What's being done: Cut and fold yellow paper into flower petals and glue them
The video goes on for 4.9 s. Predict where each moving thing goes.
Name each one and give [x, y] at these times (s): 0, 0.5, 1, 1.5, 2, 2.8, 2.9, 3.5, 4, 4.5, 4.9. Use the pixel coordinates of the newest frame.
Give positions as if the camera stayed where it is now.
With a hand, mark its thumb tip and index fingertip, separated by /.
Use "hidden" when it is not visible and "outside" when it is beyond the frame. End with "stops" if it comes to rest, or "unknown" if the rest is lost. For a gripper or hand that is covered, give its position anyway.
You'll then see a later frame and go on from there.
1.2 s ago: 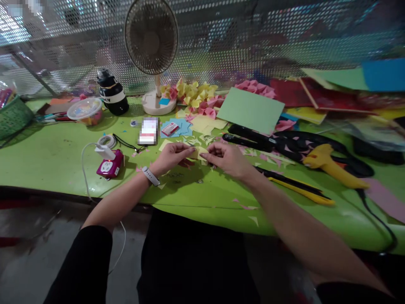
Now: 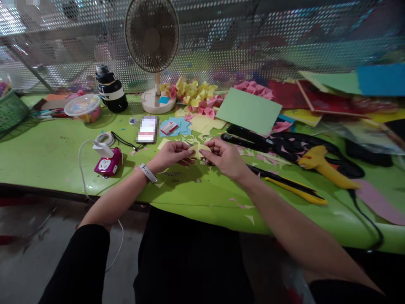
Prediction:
folded yellow paper flower piece: [199, 150] [198, 151] [197, 150] [193, 145] [184, 142] [191, 163] [192, 163] [194, 166] hidden hidden hidden
black stapler: [247, 138] [247, 138] [247, 138] [240, 136] [241, 130] [212, 165] stops
left hand: [196, 152]/[192, 154] [195, 153]/[191, 153] [194, 153]/[190, 153] [186, 149]/[183, 148] [180, 144]/[177, 144] [193, 162]/[189, 161] [194, 163]/[190, 162] stops
right hand: [197, 152]/[201, 150] [198, 152]/[201, 151] [198, 151]/[201, 149] [228, 133]/[231, 126] [235, 137]/[231, 128] [211, 168]/[204, 158] [212, 168]/[203, 158] [180, 137]/[185, 129] [179, 141]/[183, 135] [178, 143]/[181, 136] [178, 144]/[180, 138]

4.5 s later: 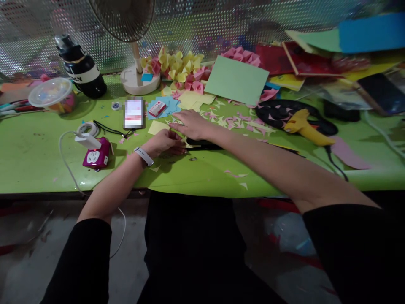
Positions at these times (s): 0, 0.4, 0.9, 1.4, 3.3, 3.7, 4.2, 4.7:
folded yellow paper flower piece: hidden hidden hidden hidden [183, 141] [185, 136] [187, 118] [187, 120]
black stapler: [204, 144] [203, 145] [203, 145] [203, 145] hidden [213, 139] [216, 112] [229, 108]
left hand: [187, 145]/[180, 143] [187, 146]/[180, 141] [186, 145]/[180, 141] [185, 146]/[180, 142] [190, 116]/[195, 110] [188, 142]/[186, 138] [181, 124]/[179, 118] [182, 122]/[183, 114]

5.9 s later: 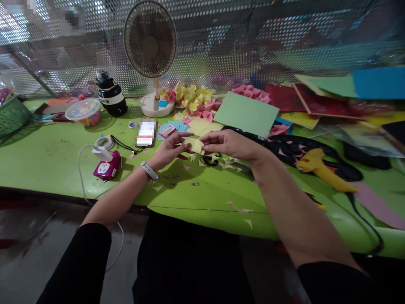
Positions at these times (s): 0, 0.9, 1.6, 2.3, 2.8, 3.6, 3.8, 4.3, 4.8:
folded yellow paper flower piece: [195, 146] [194, 147] [194, 154] [191, 138] stops
left hand: [191, 146]/[192, 135] [195, 157]/[195, 142] [195, 158]/[196, 142] [185, 140]/[186, 136] stops
right hand: [201, 151]/[196, 146] [195, 153]/[184, 144] [195, 149]/[191, 141] [194, 137]/[195, 129] [194, 139]/[197, 136] [195, 143]/[192, 140] stops

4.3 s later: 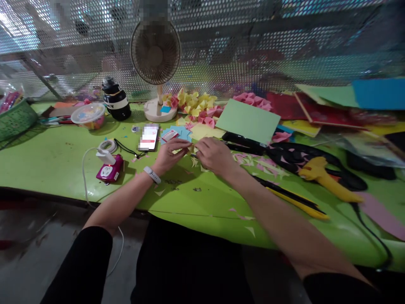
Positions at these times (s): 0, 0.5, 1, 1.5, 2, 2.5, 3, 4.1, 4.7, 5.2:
left hand: [188, 150]/[193, 145] [188, 147]/[192, 144] [190, 148]/[192, 146] [189, 147]/[189, 146] [185, 143]/[182, 142] [187, 146]/[184, 145] [183, 142]/[186, 132] [186, 145]/[188, 140] [188, 150]/[191, 148] [186, 153]/[190, 151]
right hand: [197, 149]/[194, 148] [198, 148]/[196, 147] [197, 149]/[193, 148] [196, 149]/[193, 147] [200, 143]/[196, 137] [199, 146]/[193, 140] [198, 145]/[193, 139] [198, 147]/[194, 142] [200, 149]/[190, 145] [201, 152]/[190, 151]

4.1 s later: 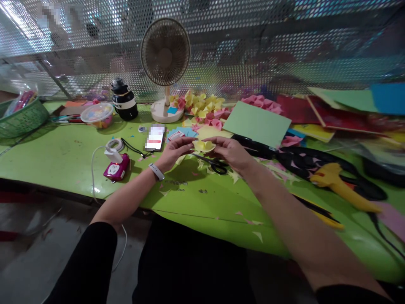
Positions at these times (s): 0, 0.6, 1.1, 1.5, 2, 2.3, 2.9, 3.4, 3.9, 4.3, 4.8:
folded yellow paper flower piece: [204, 147] [201, 151] [201, 155] [201, 153] [200, 150] [199, 150] [198, 149] [200, 147] [202, 144] [201, 149] [202, 145]
left hand: [193, 146]/[195, 141] [195, 151]/[198, 149] [193, 154]/[197, 152] [191, 152]/[198, 148] [192, 151]/[196, 148] [192, 151]/[194, 155] [192, 157]/[192, 155] [195, 162]/[200, 147] [198, 152]/[202, 148] [195, 152]/[198, 141] [193, 148]/[194, 143]
right hand: [205, 148]/[201, 143] [207, 151]/[197, 146] [208, 153]/[197, 152] [206, 151]/[196, 148] [202, 150]/[198, 149] [202, 152]/[195, 152] [198, 158]/[193, 160] [199, 164]/[193, 155] [203, 150]/[202, 155] [203, 151]/[203, 155] [202, 149]/[202, 141]

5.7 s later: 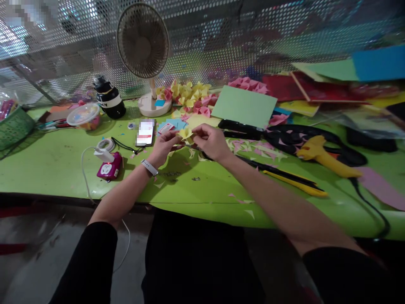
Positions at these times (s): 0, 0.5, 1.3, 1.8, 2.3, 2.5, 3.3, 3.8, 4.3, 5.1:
black scissors: [206, 155] [206, 155] [206, 155] [206, 155] [206, 152] [205, 149] [201, 147] [202, 152] [201, 152] [196, 153]
yellow paper square: [163, 144] [163, 144] [163, 144] [165, 155] [178, 148] [177, 148] [168, 140] [171, 140] [170, 139] [163, 142]
left hand: [182, 136]/[182, 135] [182, 136]/[177, 141] [170, 146]/[170, 139] [171, 155]/[164, 147] [182, 144]/[180, 140] [184, 142]/[183, 138] [185, 142]/[184, 141] [187, 148]/[187, 145] stops
right hand: [192, 138]/[191, 135] [191, 139]/[194, 141] [199, 137]/[198, 141] [209, 149]/[211, 146] [213, 156]/[214, 154] [211, 152]/[213, 150] [203, 155]/[207, 157] [203, 163]/[205, 160] stops

